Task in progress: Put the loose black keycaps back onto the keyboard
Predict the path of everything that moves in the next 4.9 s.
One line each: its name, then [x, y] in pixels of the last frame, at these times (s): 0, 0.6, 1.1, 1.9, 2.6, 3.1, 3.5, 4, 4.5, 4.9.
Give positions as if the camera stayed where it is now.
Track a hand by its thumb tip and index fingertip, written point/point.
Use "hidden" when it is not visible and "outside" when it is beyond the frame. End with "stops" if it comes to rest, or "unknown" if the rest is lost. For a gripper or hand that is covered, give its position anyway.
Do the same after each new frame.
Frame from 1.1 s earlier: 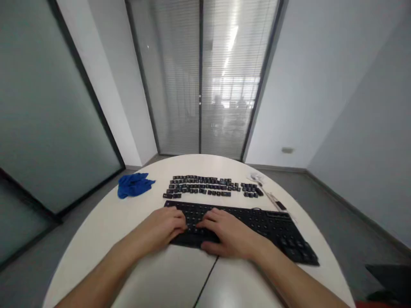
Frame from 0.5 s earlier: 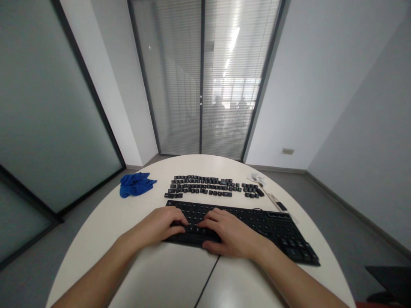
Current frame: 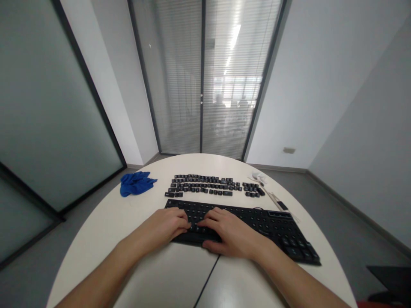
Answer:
black keyboard: [237, 230] [237, 230] [237, 230] [238, 232] [238, 240] [240, 239] stops
small black keycap: [180, 194] [180, 194] [180, 194] [180, 194] [185, 201] [189, 199] [186, 228] stops
left hand: [186, 228]/[189, 233] [185, 230]/[185, 226] [170, 195]/[173, 192] [176, 196]/[180, 193] [184, 202]/[187, 202] [187, 202]/[192, 199] [183, 231]/[186, 229] [180, 232]/[187, 233] [180, 230]/[186, 236] [180, 231]/[186, 232]
right hand: [205, 247]/[197, 227] [196, 251]/[185, 228] [193, 248]/[186, 229] [194, 248]/[189, 233] [198, 270]/[192, 250] [197, 263]/[190, 240] [197, 257]/[190, 234] stops

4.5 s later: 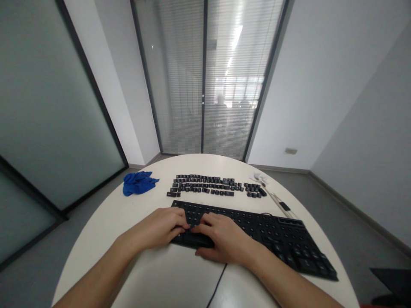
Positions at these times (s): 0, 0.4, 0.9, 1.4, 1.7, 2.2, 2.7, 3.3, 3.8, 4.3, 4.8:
small black keycap: [177, 194] [177, 194] [177, 194] [177, 194] [177, 194] [178, 195] [180, 196] [181, 222] [182, 224] [184, 225] [185, 226]
left hand: [182, 229]/[188, 235] [182, 230]/[187, 231] [183, 229]/[189, 231] [175, 199]/[178, 197] [177, 196]/[181, 193] [178, 198]/[183, 196] [180, 198]/[183, 196] [180, 224]/[181, 222] [176, 225]/[179, 227] [181, 225]/[185, 231] [180, 225]/[187, 232]

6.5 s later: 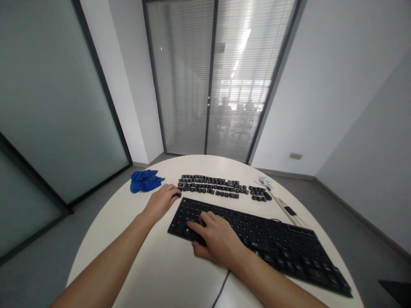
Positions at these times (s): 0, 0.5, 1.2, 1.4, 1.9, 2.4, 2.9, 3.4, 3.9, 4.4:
black keyboard: [252, 240] [255, 240] [254, 239] [254, 239] [254, 239] [254, 240] [254, 240] [254, 240] [253, 239] [228, 227]
wide black keycap: [178, 194] [181, 203] [183, 211] [183, 212] [183, 213] [183, 217] [181, 218] [181, 218] hidden hidden
left hand: [178, 196]/[181, 195] [182, 207]/[187, 203] [183, 213]/[188, 212] [183, 213]/[189, 213] [183, 215]/[189, 217] [182, 220]/[188, 219] [180, 215]/[177, 218] [179, 218]/[176, 215] [198, 224]/[207, 209] [193, 208]/[191, 203]
right hand: [195, 244]/[188, 225] [198, 239]/[193, 219] [201, 241]/[193, 221] [201, 241]/[194, 221] [201, 241]/[193, 220] [194, 244]/[188, 219] [191, 241]/[185, 219] [191, 240]/[185, 220] [213, 251]/[202, 227] [204, 241]/[196, 224]

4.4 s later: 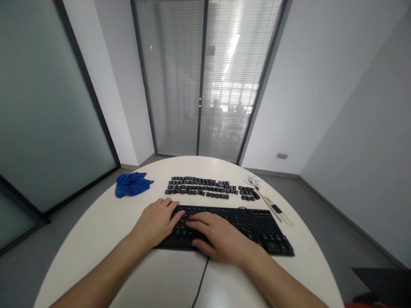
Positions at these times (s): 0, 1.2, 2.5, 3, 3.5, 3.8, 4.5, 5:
black keyboard: [218, 228] [192, 225] [180, 221] stops
long black keycap: [257, 196] [259, 193] [244, 220] [244, 220] stops
left hand: [183, 210]/[181, 206] [180, 243]/[192, 213] [176, 237]/[181, 215] stops
right hand: [194, 244]/[185, 227] [256, 195]/[256, 192] [242, 216]/[241, 215] [242, 217]/[241, 218] [249, 230]/[240, 218] [246, 227]/[240, 217] stops

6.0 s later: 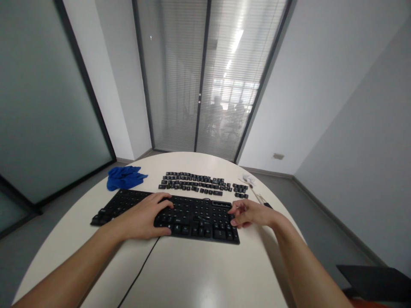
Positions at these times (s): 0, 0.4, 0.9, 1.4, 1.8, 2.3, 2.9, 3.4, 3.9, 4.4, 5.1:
small black keycap: [246, 196] [246, 196] [246, 196] [227, 211] [228, 215] [227, 217] [226, 221] stops
small black keycap: [241, 195] [241, 195] [241, 195] [241, 195] [241, 195] [241, 195] [241, 195] [241, 195] [241, 195] [243, 196] [223, 216]
left hand: [167, 231]/[172, 209] [167, 231]/[173, 210] [169, 233]/[181, 204] stops
right hand: [232, 225]/[233, 215] [232, 215]/[230, 213] [247, 199]/[246, 196] [229, 214]/[225, 212] [231, 219]/[226, 216] [232, 221]/[226, 216] [233, 223]/[224, 223] [229, 223]/[226, 222] [240, 195]/[239, 194] [245, 198]/[244, 196] [225, 219]/[221, 216]

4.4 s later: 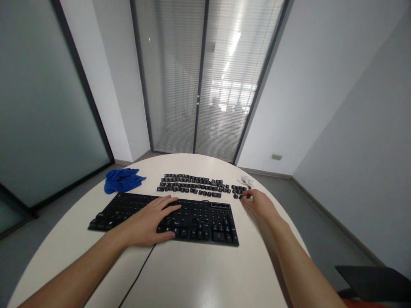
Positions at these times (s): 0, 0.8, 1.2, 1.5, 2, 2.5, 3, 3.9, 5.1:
small black keycap: [241, 197] [222, 218] [221, 221] [220, 220] [220, 221] [220, 221] [220, 221] hidden hidden
small black keycap: [236, 196] [236, 196] [236, 196] [236, 196] [236, 196] [236, 196] [236, 197] [214, 217] [213, 221]
right hand: [243, 199]/[243, 197] [224, 220]/[220, 218] [227, 224]/[220, 221] [226, 222]/[219, 224] [222, 223]/[218, 224] [238, 196]/[236, 193] [238, 199]/[237, 197] [218, 220]/[213, 217] [215, 224]/[213, 223]

